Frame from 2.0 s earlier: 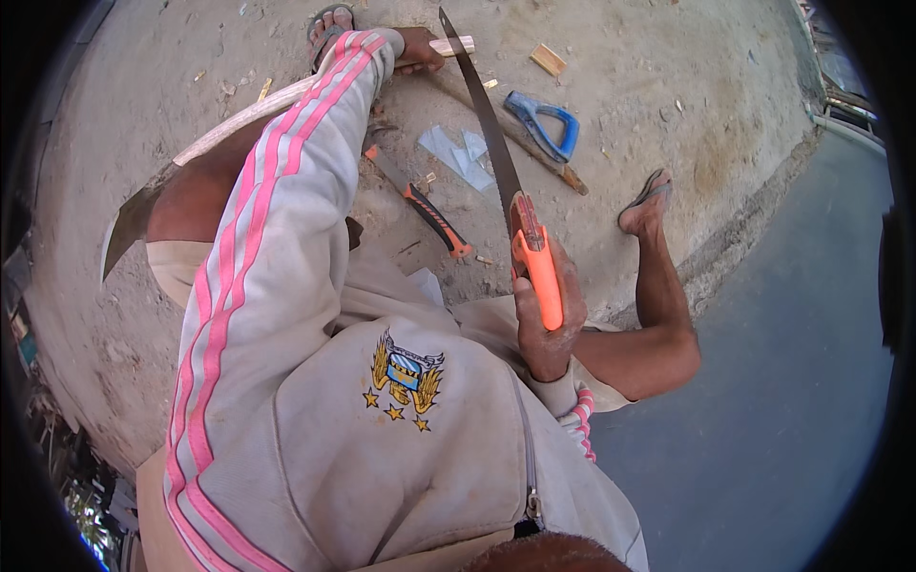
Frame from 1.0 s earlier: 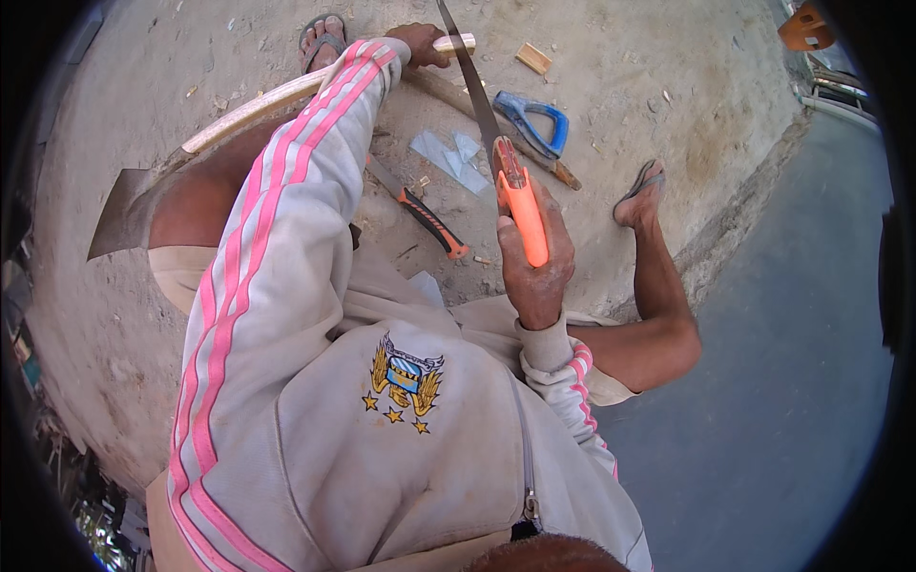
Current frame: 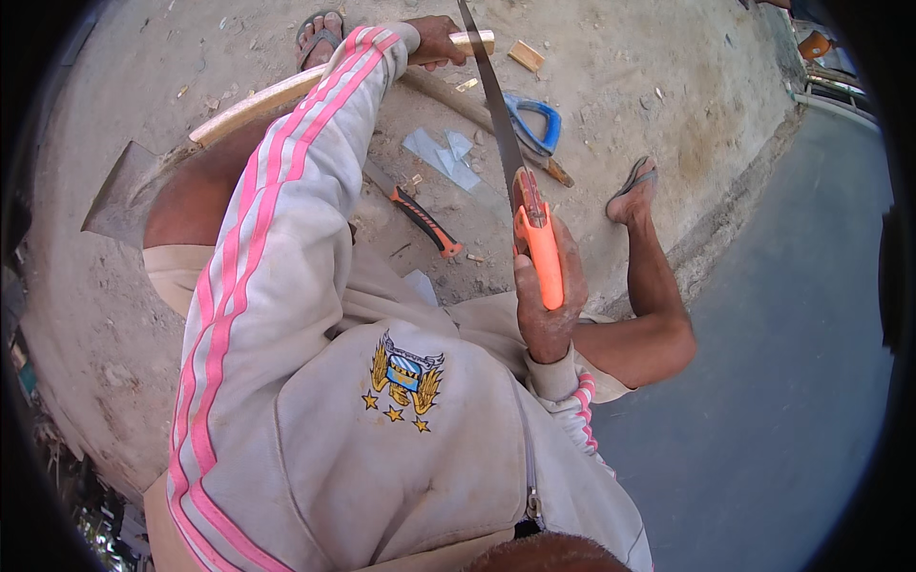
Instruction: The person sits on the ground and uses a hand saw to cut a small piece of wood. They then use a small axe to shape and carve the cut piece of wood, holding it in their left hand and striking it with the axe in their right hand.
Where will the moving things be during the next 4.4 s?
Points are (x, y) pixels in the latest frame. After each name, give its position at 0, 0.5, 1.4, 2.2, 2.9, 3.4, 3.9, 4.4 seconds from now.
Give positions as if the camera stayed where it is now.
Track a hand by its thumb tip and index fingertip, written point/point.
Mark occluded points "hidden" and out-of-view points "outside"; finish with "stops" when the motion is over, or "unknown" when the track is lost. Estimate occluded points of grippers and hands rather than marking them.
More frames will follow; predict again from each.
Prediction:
hand saw with orange handle: (512, 164) (514, 140) (502, 127) (515, 172) (514, 109) (507, 113) (520, 130) (529, 125)
shovel with wooden shaft: (255, 106) (264, 95) (270, 98) (280, 88) (283, 86) (284, 87) (284, 83) (288, 90)
left hand: (461, 62)/(452, 57) (453, 61)/(445, 42) (462, 59)/(456, 36) (473, 52)/(467, 29) (481, 53)/(472, 25) (473, 49)/(474, 24) (472, 44)/(466, 25) (478, 55)/(472, 39)
right hand: (524, 258)/(551, 212) (525, 231)/(550, 185) (505, 221)/(533, 170) (522, 268)/(546, 219) (519, 194)/(545, 151) (515, 201)/(539, 155) (533, 223)/(557, 176) (541, 208)/(563, 164)

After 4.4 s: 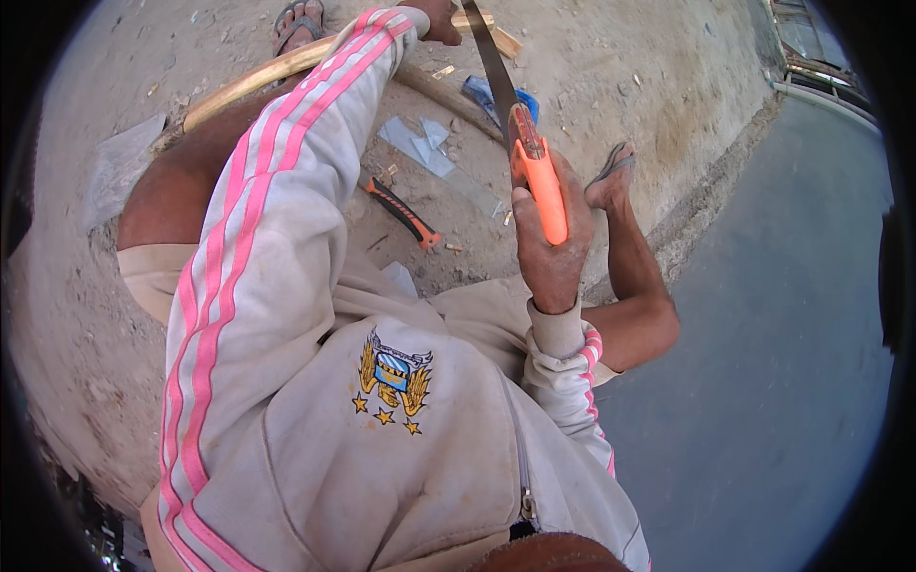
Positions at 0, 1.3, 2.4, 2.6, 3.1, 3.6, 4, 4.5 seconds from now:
hand saw with orange handle: (510, 110) (500, 103) (503, 135) (500, 133) (510, 168) (497, 130) (505, 145) (498, 147)
shovel with wooden shaft: (252, 80) (249, 84) (236, 78) (235, 96) (230, 102) (249, 94) (248, 96) (232, 101)
left hand: (450, 37)/(443, 21) (444, 36)/(441, 15) (437, 42)/(434, 31) (432, 43)/(426, 33) (425, 45)/(420, 33) (423, 30)/(417, 16) (420, 31)/(417, 13) (422, 36)/(417, 21)
right hand: (522, 196)/(545, 150) (509, 192)/(530, 145) (512, 221)/(536, 176) (509, 221)/(536, 174) (522, 262)/(544, 215) (514, 226)/(537, 175) (527, 245)/(547, 193) (511, 238)/(533, 188)

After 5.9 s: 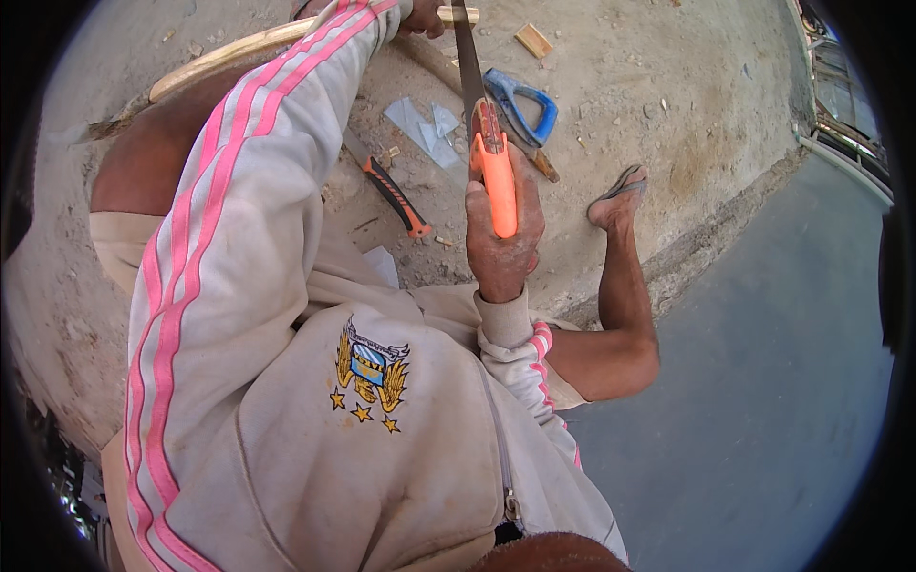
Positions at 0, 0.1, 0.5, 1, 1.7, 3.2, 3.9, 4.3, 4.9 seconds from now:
hand saw with orange handle: (475, 103) (475, 102) (481, 95) (477, 99) (470, 125) (497, 131) (491, 140) (489, 157) (497, 125)
shovel with wooden shaft: (229, 54) (228, 56) (234, 45) (232, 43) (234, 29) (241, 37) stops
left hand: (431, 33)/(430, 29) (429, 31)/(428, 28) (444, 39)/(440, 35) (442, 38)/(438, 32) (441, 25)/(443, 7) (453, 43)/(451, 23) (457, 35)/(449, 17) (458, 44)/(452, 30) (465, 48)/(461, 36)
right hand: (479, 193)/(504, 149) (479, 190)/(506, 147) (481, 192)/(508, 148) (475, 185)/(505, 142) (465, 225)/(499, 174) (492, 230)/(522, 187) (481, 232)/(511, 190) (476, 239)/(511, 194) (483, 214)/(519, 172)

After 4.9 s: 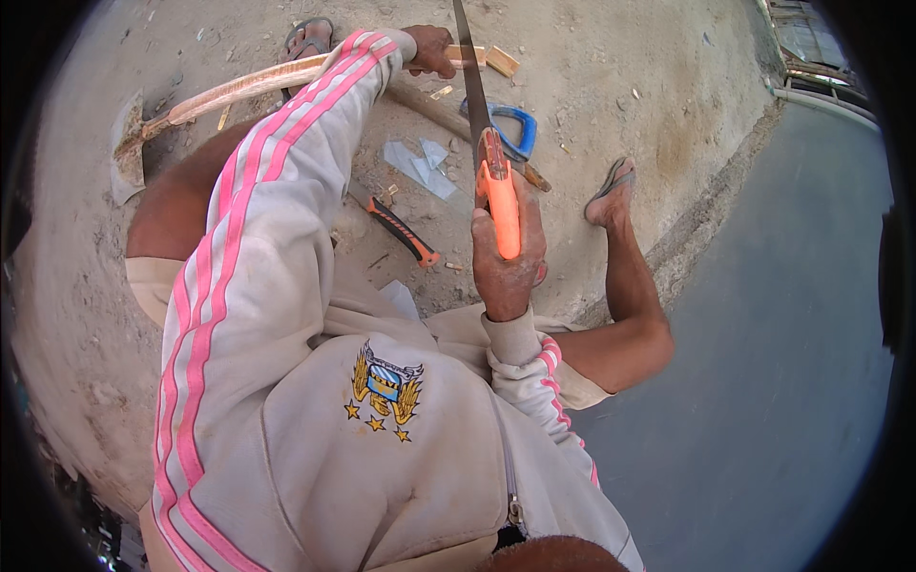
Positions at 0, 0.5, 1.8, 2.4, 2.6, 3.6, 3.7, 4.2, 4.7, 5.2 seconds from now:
hand saw with orange handle: (482, 130) (470, 162) (531, 234) (510, 178) (516, 179) (495, 194) (493, 188) (487, 195) (482, 231) (474, 192)
shovel with wooden shaft: (243, 87) (237, 75) (203, 64) (247, 91) (256, 94) (262, 94) (255, 93) (250, 87) (246, 89) (244, 94)
left hand: (444, 70)/(439, 60) (435, 53)/(435, 35) (402, 51)/(403, 44) (450, 88)/(450, 68) (457, 86)/(460, 60) (459, 77)/(449, 77) (457, 77)/(446, 77) (458, 71)/(451, 70) (453, 69)/(451, 66) (459, 84)/(448, 83)
right hand: (486, 212)/(510, 168) (466, 243)/(488, 194) (519, 336)/(560, 293) (497, 273)/(531, 232) (510, 266)/(543, 230) (483, 273)/(516, 236) (480, 269)/(512, 231) (479, 282)/(509, 242) (478, 300)/(506, 262) (469, 261)/(495, 221)

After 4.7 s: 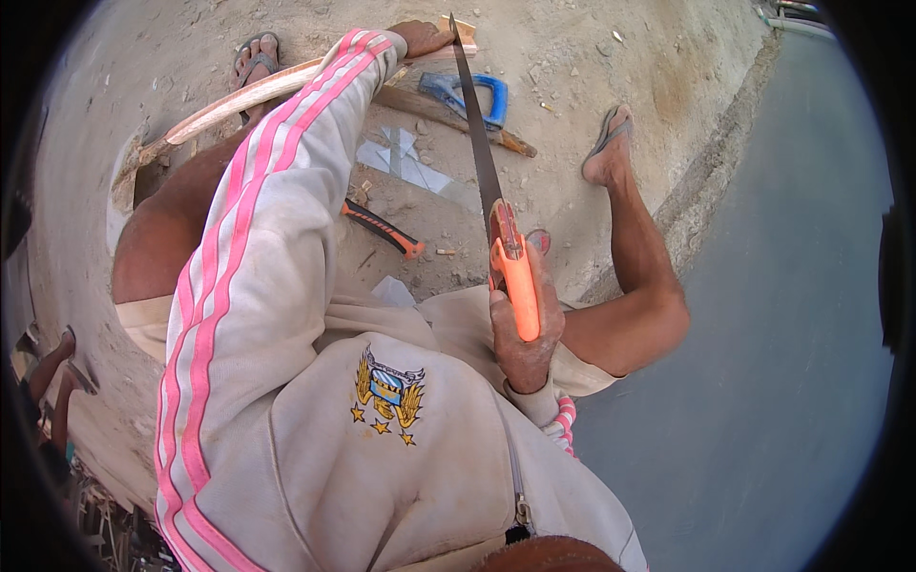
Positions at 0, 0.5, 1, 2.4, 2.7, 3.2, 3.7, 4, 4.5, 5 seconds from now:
hand saw with orange handle: (491, 197) (475, 153) (460, 106) (455, 108) (457, 157) (452, 91) (443, 101) (447, 105) (444, 105) (440, 118)
shovel with wooden shaft: (236, 102) (233, 106) (229, 102) (227, 100) (221, 93) (213, 128) (210, 122) (220, 114) (215, 101) (216, 99)
left hand: (445, 38)/(444, 37) (452, 51)/(443, 54) (441, 48)/(440, 48) (429, 81)/(420, 61) (419, 74)/(417, 60) (415, 65)/(404, 56) (409, 50)/(411, 44) (418, 61)/(419, 54) (413, 44)/(408, 38) (402, 27)/(396, 23)
right hand: (497, 280)/(525, 230) (482, 235)/(505, 183) (473, 203)/(492, 154) (464, 182)/(480, 139) (464, 240)/(486, 191) (473, 181)/(489, 131) (462, 203)/(478, 148) (468, 209)/(484, 157) (463, 212)/(485, 159) (451, 232)/(475, 171)

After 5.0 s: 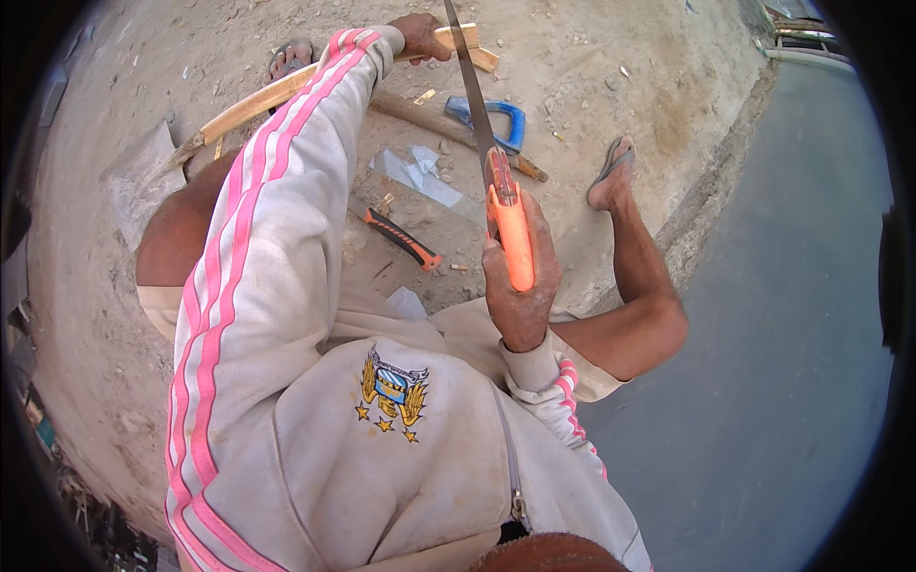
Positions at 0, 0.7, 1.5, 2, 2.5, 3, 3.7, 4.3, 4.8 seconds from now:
hand saw with orange handle: (488, 149) (519, 104) (655, 215) (667, 178) (676, 185) (685, 192) stops
shovel with wooden shaft: (258, 102) (267, 101) (360, 68) outside (167, 216) (237, 122) (303, 104) (307, 99) (299, 145)
small axe with orange and black handle: hidden hidden hidden hidden (280, 461) (268, 437) (255, 410) (241, 421) hidden
left hand: (444, 59)/(437, 54) (454, 64)/(447, 55) (481, 36)/(444, 31) (443, 28)/outside (541, 15)/outside (128, 282)/(136, 276) (264, 385)/(257, 394) (255, 394)/(252, 399) (149, 219)/(129, 203)
right hand: (494, 252)/(521, 199) (507, 195)/(536, 140) (624, 241)/(647, 223) (665, 208)/(661, 202) (506, 68)/outside (489, 45)/(476, 48) (494, 56)/(503, 46) (491, 59)/(498, 45) (492, 6)/outside

